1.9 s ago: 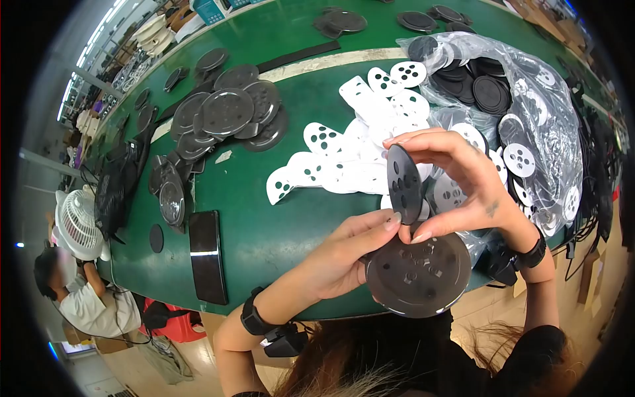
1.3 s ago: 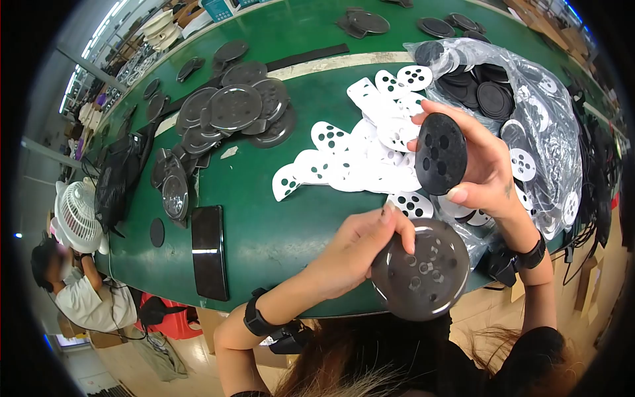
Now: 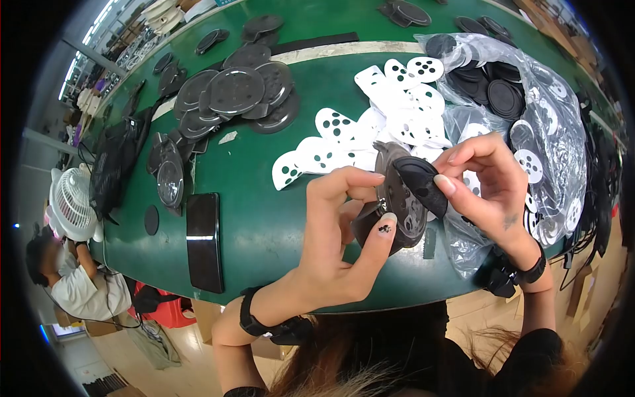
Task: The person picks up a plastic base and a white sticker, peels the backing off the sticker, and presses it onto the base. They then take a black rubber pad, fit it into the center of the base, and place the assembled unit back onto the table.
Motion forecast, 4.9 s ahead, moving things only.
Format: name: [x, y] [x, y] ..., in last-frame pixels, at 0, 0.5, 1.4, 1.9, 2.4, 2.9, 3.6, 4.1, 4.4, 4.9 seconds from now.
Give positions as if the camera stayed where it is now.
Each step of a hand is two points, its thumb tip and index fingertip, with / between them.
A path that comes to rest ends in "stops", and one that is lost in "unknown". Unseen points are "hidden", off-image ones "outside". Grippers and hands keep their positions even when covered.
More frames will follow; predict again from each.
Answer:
smoky translucent plastic base: [399, 198] [401, 183] outside outside stops
black rubber pad: [422, 185] [413, 182] [419, 15] outside stops
smoky translucent plastic base: hidden hidden outside outside [322, 5] [211, 37] [187, 166] [199, 164] stops
smoky translucent plastic base: hidden hidden [176, 37] [176, 37] [176, 37] [176, 37] [176, 37] [176, 37] [198, 32] [241, 49]
left hand: [385, 225]/[371, 172] [385, 225]/[374, 175] [335, 173]/[311, 128] [358, 198]/[337, 145] [354, 200]/[325, 142] [352, 191]/[326, 140] [347, 178]/[325, 138] [359, 194]/[345, 151] [355, 187]/[343, 146] [355, 191]/[343, 150]
right hand: [439, 184]/[452, 161] [419, 216]/[434, 179] [460, 41]/[440, 57] [372, 33]/[355, 17] [331, 21]/[302, 26] [274, 23]/[231, 18] [178, 139]/[158, 142] [265, 25]/[229, 27] [243, 41]/[220, 54] [269, 40]/[250, 30]

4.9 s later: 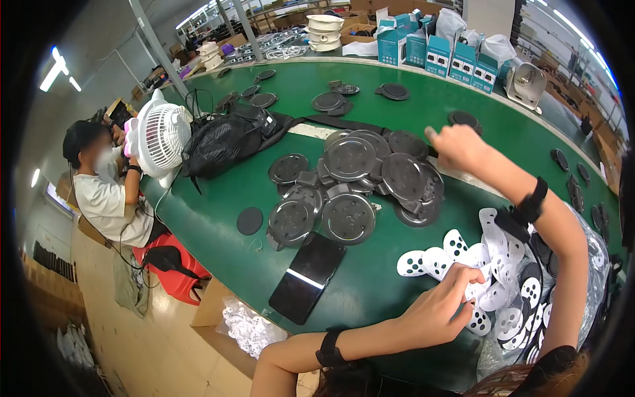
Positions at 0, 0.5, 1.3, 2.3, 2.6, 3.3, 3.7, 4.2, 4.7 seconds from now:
smoky translucent plastic base: [348, 218] [348, 218] hidden [443, 316] [438, 368] [446, 371] stops
black rubber pad: hidden hidden hidden [546, 286] [519, 309] [497, 321] [493, 319] [487, 316] [488, 317]
smoky translucent plastic base: [429, 151] [457, 178] stops
left hand: [468, 304]/[478, 280] [451, 289]/[459, 259] [388, 235]/[386, 193] [463, 280]/[474, 276] [494, 320]/[498, 323] [488, 330]/[485, 333] [485, 328]/[478, 333] [482, 329]/[468, 330] [483, 333]/[476, 330]
right hand: [442, 150]/[430, 129] [488, 160]/[486, 128] [520, 324]/[536, 305] [557, 283]/[557, 287] [528, 324]/[539, 316] [499, 345]/[505, 335] [494, 346]/[501, 336] stops

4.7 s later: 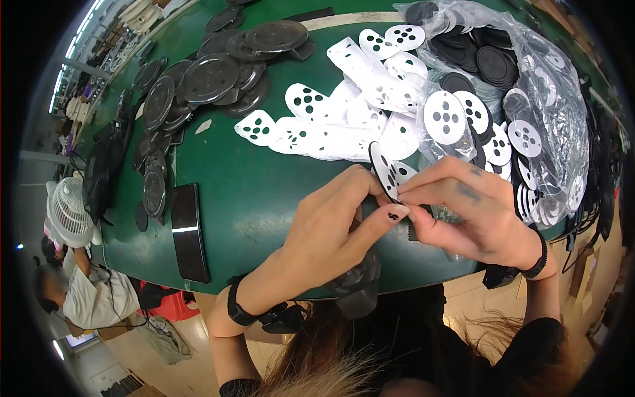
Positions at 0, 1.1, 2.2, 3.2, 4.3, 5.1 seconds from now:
smoky translucent plastic base: [355, 278] [311, 295] [317, 222] [320, 203] [337, 259] [337, 250]
black rubber pad: [383, 173] [423, 221] [447, 172] [394, 192] [387, 212] [385, 208]
left hand: [391, 203]/[378, 201] [376, 229]/[358, 226] [288, 125]/[334, 167] [231, 161]/[308, 143] [370, 326]/[326, 117] [354, 338]/[334, 111]
right hand: [417, 213]/[420, 200] [456, 184]/[406, 198] [495, 160]/[437, 159] [423, 187]/[434, 157] [419, 201]/[432, 167] [417, 198]/[411, 179]

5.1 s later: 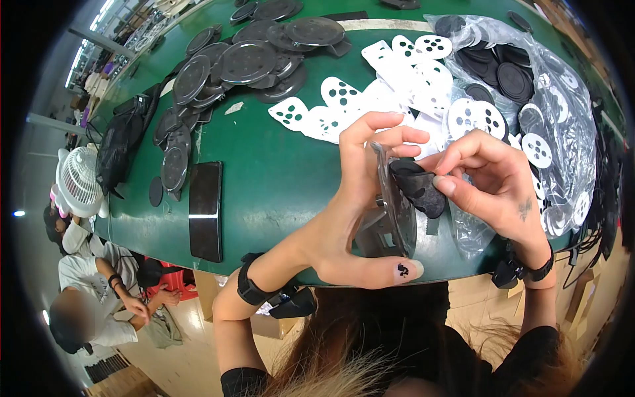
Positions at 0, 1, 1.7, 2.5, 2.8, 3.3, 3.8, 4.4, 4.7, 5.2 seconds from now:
smoky translucent plastic base: [390, 205] [396, 193] [422, 177] outside stops
black rubber pad: [418, 188] [405, 193] [417, 188] outside outside outside outside outside outside hidden
smoky translucent plastic base: hidden outside outside outside outside outside [401, 120] [381, 261] [381, 243] [382, 227]
black rubber pad: hidden hidden hidden hidden hidden hidden [467, 125] [472, 119] [408, 125] [398, 131]
left hand: [387, 306]/[387, 95] [389, 259]/[379, 102] [400, 218]/[362, 68] [368, 149]/[351, 106] [370, 158]/[360, 117] [299, 97]/[351, 97] [358, 139]/[356, 106] [398, 178]/[414, 169] [391, 168]/[403, 158] [384, 160]/[381, 168]
right hand: [443, 185]/[440, 167] [411, 239]/[420, 203] [446, 180]/[442, 159] [376, 10]/outside [358, 4]/outside [401, 38]/[372, 10] [482, 120]/[477, 103] [501, 112]/[496, 76] [437, 139]/[435, 110] [426, 174]/[424, 152]

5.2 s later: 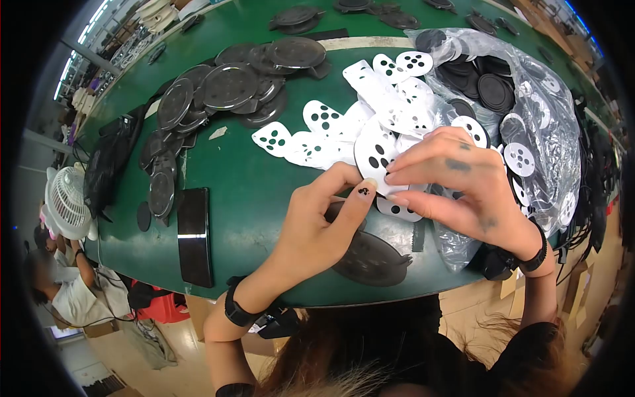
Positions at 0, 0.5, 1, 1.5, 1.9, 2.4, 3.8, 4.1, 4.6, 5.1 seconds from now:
smoky translucent plastic base: [368, 257] [374, 255] [369, 252] [354, 269] [352, 299] [352, 284] [329, 167] [334, 168] [355, 159] [368, 186]
black rubber pad: [380, 159] [379, 164] [387, 172] [383, 139] [401, 162] [385, 135] [353, 151] [349, 154] [372, 153] [375, 187]
left hand: [368, 189]/[365, 195] [375, 200]/[371, 191] [363, 194]/[358, 194] [347, 169]/[358, 182] [370, 191]/[389, 205] [350, 169]/[379, 211] [339, 184]/[342, 142] [349, 189]/[346, 143] [362, 196]/[353, 138] [368, 190]/[357, 146]
right hand: [409, 200]/[407, 179] [403, 206]/[406, 193] [427, 166]/[429, 150] [439, 124]/[429, 84] [400, 226]/[400, 84] [424, 167]/[408, 86] [415, 145]/[417, 130] [410, 151]/[415, 131] [394, 193]/[426, 121] [415, 151]/[414, 133]

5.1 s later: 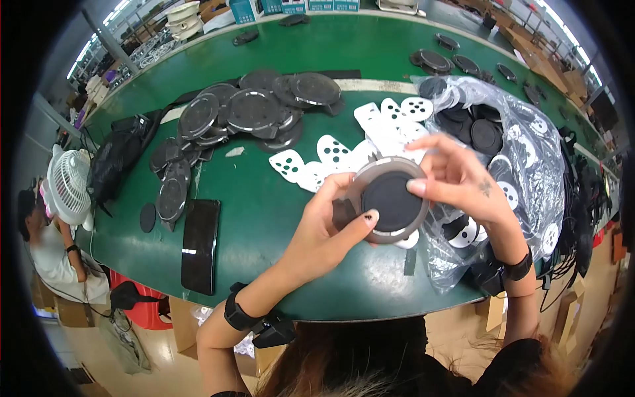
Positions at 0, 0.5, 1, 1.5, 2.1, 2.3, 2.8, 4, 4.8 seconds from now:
smoky translucent plastic base: [388, 199] [390, 48] [413, 42] stops
black rubber pad: [391, 201] [390, 47] [413, 42] stops
black pad with white backing: hidden hidden [466, 170] [451, 172] [382, 182] [379, 181] [379, 186] stops
left hand: [374, 213]/[367, 178] [330, 175]/[333, 155] [347, 194]/[350, 176] [370, 209]/[381, 194] [363, 204]/[379, 208] [366, 206]/[379, 206] [370, 217]/[378, 209] [367, 221]/[373, 214] [367, 226]/[373, 214]
right hand: [413, 185]/[413, 171] [450, 87]/[436, 93] [466, 166]/[474, 149] [462, 154]/[462, 149] [395, 214]/[396, 196] [395, 217]/[395, 200] [398, 223]/[398, 207] [401, 226]/[395, 209] [398, 226]/[398, 212]

